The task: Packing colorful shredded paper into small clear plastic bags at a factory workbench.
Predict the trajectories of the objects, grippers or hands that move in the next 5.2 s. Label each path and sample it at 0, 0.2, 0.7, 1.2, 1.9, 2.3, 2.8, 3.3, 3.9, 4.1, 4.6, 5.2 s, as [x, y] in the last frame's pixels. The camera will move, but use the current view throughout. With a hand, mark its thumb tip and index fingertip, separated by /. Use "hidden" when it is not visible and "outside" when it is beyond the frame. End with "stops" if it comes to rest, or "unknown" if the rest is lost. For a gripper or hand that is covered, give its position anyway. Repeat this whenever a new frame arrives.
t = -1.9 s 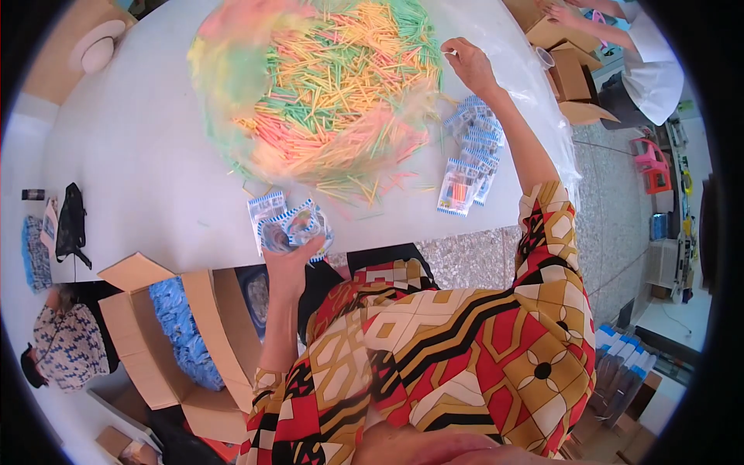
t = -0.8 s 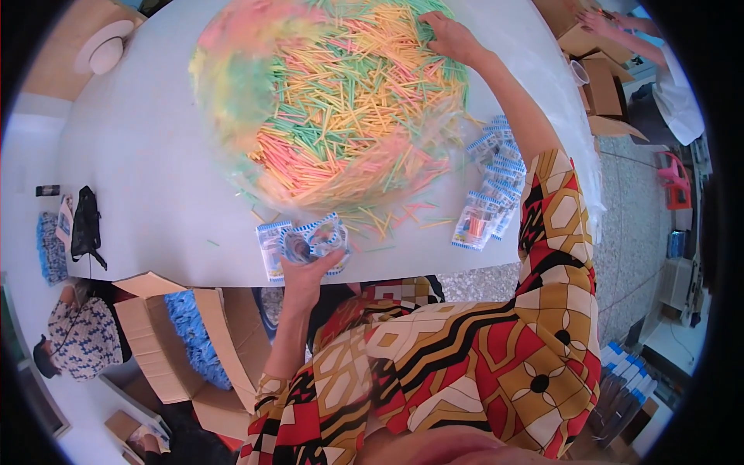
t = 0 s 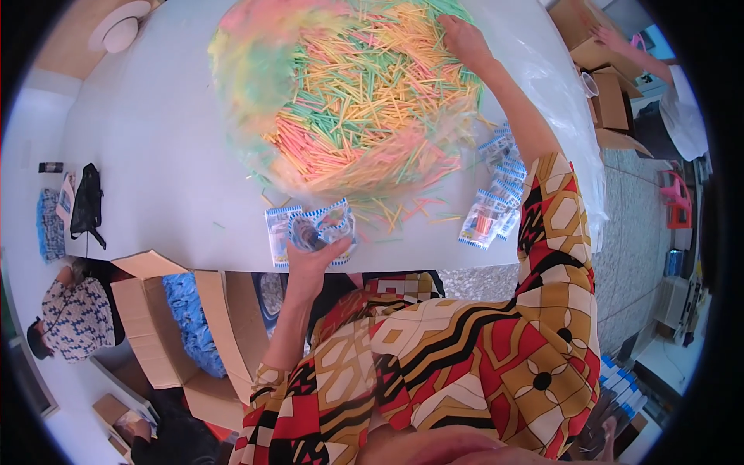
stack of blue-striped small bags: [308, 231] [307, 234] [308, 247] [311, 241] [308, 234] [313, 232] [311, 233] [298, 227] [349, 220] [346, 221] [313, 237] [309, 236]
small blue-striped clear bag: [337, 226] [334, 231] [320, 258] [320, 252] [317, 260] [312, 268] [311, 274] [405, 248] [461, 218] [438, 237] stops
bunch of green paper sticks: [442, 31] [434, 26] [365, 92] [368, 103] [349, 190] [346, 215] [346, 205] [393, 226] [462, 206] [458, 211] hidden hidden
left hand: [346, 242]/[325, 214] [345, 243]/[322, 213] [344, 254]/[330, 229] [346, 255]/[323, 219] [345, 243]/[331, 220] [346, 243]/[336, 226] [344, 243]/[334, 230] [331, 238]/[324, 224] [359, 223]/[369, 216] [359, 224]/[365, 218] [342, 236]/[342, 224] [338, 238]/[332, 231]
right hand: [447, 33]/[439, 19] [432, 35]/[428, 28] [366, 106]/[371, 98] [365, 115]/[368, 101] [348, 197]/[339, 186] [347, 230]/[335, 222] [352, 204]/[327, 186] [416, 204]/[407, 196] [482, 191]/[491, 180] [467, 189]/[476, 169] [350, 222]/[355, 212] [345, 238]/[329, 220]

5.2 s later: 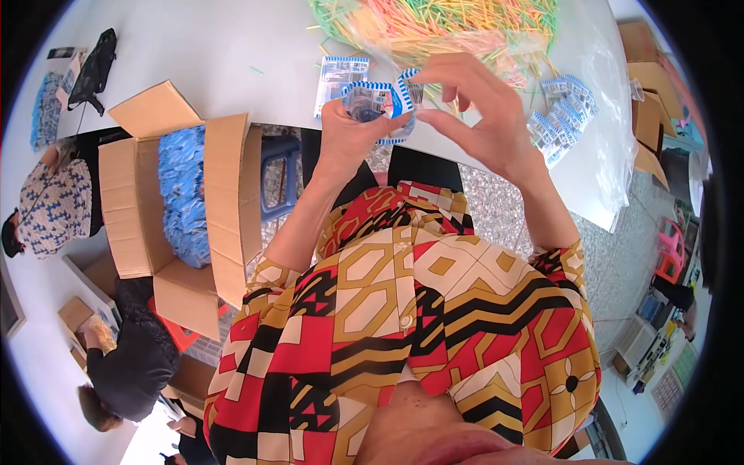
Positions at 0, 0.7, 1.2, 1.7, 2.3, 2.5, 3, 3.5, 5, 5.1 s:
stack of blue-striped small bags: [367, 103] [369, 108] [360, 108] [363, 114] [377, 125] [352, 111] [337, 116] [339, 115] [356, 108] [355, 108]
small blue-striped clear bag: [403, 102] [412, 110] [407, 107] [406, 121] [415, 134] [394, 110] [378, 111] [380, 111] [399, 111] [398, 109]
left hand: [403, 116]/[397, 107] [406, 120]/[398, 102] [397, 121]/[386, 106] [391, 123]/[388, 112] [406, 137]/[405, 123] [394, 121]/[383, 96] [378, 123]/[367, 98] [380, 124]/[372, 100] [394, 116]/[387, 103] [394, 117]/[388, 104]
right hand: [426, 109]/[421, 78] [422, 102]/[419, 86] [428, 107]/[425, 73] [440, 134]/[440, 130] [431, 122]/[428, 114] [443, 21]/[439, 17] outside outside [439, 105]/[433, 93] [443, 118]/[440, 108]

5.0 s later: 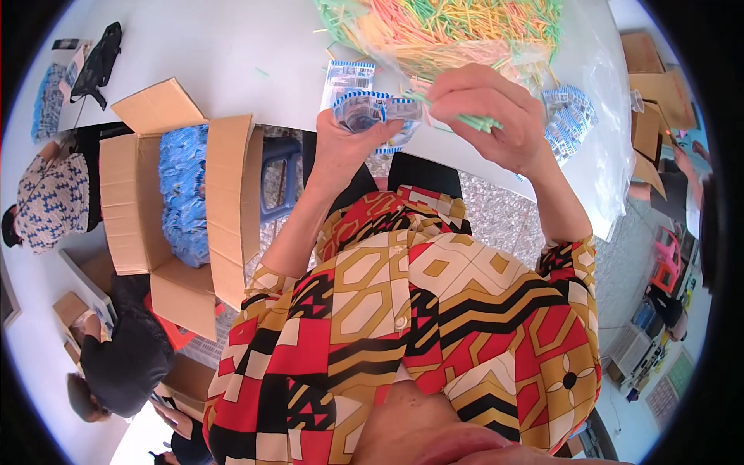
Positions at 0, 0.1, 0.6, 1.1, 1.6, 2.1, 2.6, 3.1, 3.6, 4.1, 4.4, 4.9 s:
stack of blue-striped small bags: [359, 113] [358, 113] [369, 115] [379, 120] [377, 115] [379, 116] [374, 113] [367, 107] [397, 120] [410, 120] [398, 117] [378, 121]
small blue-striped clear bag: [401, 117] [397, 116] [401, 125] [405, 129] [416, 123] [424, 122] [431, 116] [496, 132] [524, 155] [543, 153] stops
bunch of green paper sticks: [463, 117] [462, 127] [456, 112] [448, 105] [428, 96] [433, 95] [426, 96] [482, 138] [513, 158] [521, 158] [528, 158] hidden
left hand: [396, 122]/[390, 109] [396, 123]/[391, 110] [396, 124]/[397, 116] [404, 127]/[402, 120] [404, 123]/[403, 115] [406, 124]/[405, 114] [409, 123]/[405, 107] [385, 105]/[392, 102] [412, 118]/[418, 118] [432, 130]/[430, 126] [422, 131]/[422, 125] [408, 130]/[407, 122]
right hand: [440, 113]/[436, 101] [444, 124]/[442, 115] [447, 120]/[445, 109] [439, 119]/[430, 108] [434, 100]/[415, 84] [434, 81]/[403, 77] [446, 109]/[432, 89] [493, 137]/[492, 132] [532, 156]/[535, 150] [471, 134]/[478, 111] [422, 134]/[427, 119] [431, 124]/[434, 97]

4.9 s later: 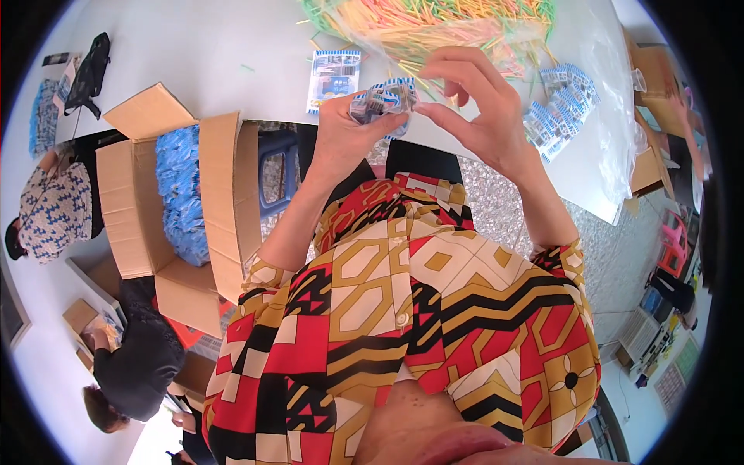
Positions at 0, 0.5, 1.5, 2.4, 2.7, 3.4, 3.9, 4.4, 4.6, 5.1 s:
stack of blue-striped small bags: [370, 107] [374, 107] [375, 110] [347, 106] [328, 109] [342, 107] [350, 110] [344, 114] [348, 114] [353, 112]
small blue-striped clear bag: [399, 102] [405, 106] [402, 114] [379, 110] [360, 112] [376, 111] [388, 113] [379, 110] [382, 110] [388, 110]
large plastic sack of colorful sticks: [430, 26] [430, 26] [430, 26] outside outside outside [439, 8] stops
left hand: [402, 115]/[400, 106] [407, 116]/[405, 111] [396, 120]/[398, 113] [381, 114]/[374, 91] [364, 115]/[360, 98] [376, 113]/[373, 99] [386, 119]/[382, 97] [380, 119]/[378, 100] [381, 120]/[379, 103] [388, 120]/[387, 102]
right hand: [424, 107]/[426, 79] [427, 109]/[418, 84] [419, 124]/[420, 114] outside outside [342, 4]/outside outside outside outside outside

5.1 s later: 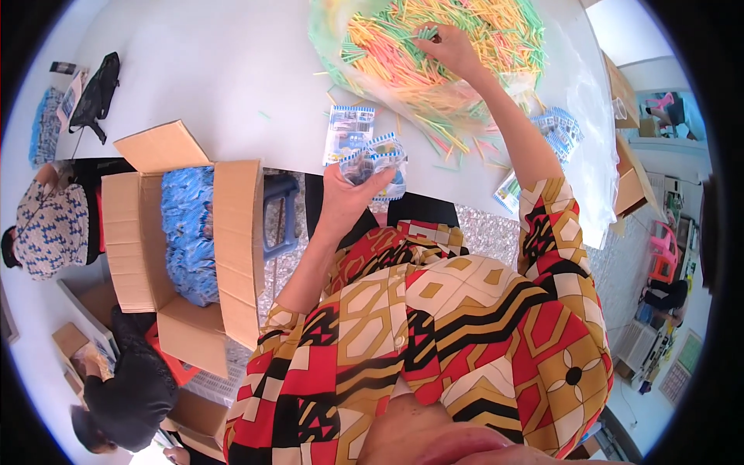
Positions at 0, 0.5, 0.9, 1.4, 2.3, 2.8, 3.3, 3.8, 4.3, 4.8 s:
stack of blue-striped small bags: [359, 166] [348, 158] [371, 163] [379, 154] [390, 131] [392, 135] [385, 135] [387, 145] [387, 141] [414, 154]
small blue-striped clear bag: [389, 164] [385, 152] [411, 168] [414, 171] [428, 142] [444, 152] [439, 143] [480, 153] [496, 174] [528, 171]
bunch of green paper sticks: [427, 34] [417, 130] [456, 135] [430, 143] [436, 113] [439, 120] [435, 122] [470, 158] [487, 179] [519, 179]
left hand: [390, 172]/[388, 156] [377, 162]/[376, 149] [396, 167]/[396, 155] [405, 159]/[402, 150] [413, 138]/[410, 126] [419, 144]/[418, 134] [417, 147]/[416, 140] [412, 151]/[414, 142] [404, 141]/[408, 137] [424, 152]/[427, 159]
right hand: [415, 40]/[416, 34] [409, 132]/[407, 125] [429, 126]/[422, 118] [420, 138]/[410, 127] [467, 94]/[451, 76] [446, 128]/[435, 108] [464, 127]/[463, 119] [470, 145]/[466, 134] [491, 170]/[488, 164] [514, 158]/[521, 144]

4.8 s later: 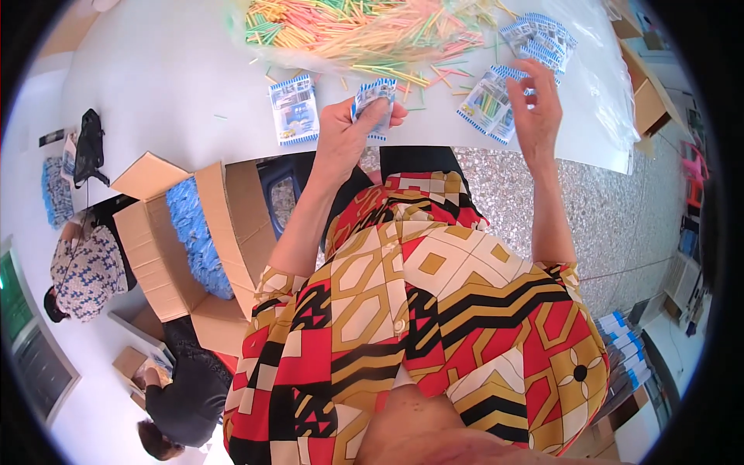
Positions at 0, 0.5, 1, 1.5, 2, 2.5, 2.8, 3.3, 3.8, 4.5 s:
stack of blue-striped small bags: [374, 107] [373, 106] [368, 102] [373, 101] [369, 114] [363, 102] [363, 101] [368, 119] [374, 143] [374, 121]
left hand: [383, 102]/[395, 107] [390, 118]/[390, 113] [373, 118]/[378, 113] [380, 120]/[379, 115] [367, 125]/[372, 119] [367, 116]/[371, 114] [367, 118]/[369, 116] [368, 128]/[369, 121] stops
right hand: [505, 83]/[510, 65] [392, 109]/[387, 89] [395, 101]/[382, 71] [401, 104]/[385, 78] [387, 117]/[366, 89] [389, 100]/[377, 73] [388, 100]/[377, 78] [385, 125]/[374, 116] [393, 133]/[371, 122] outside

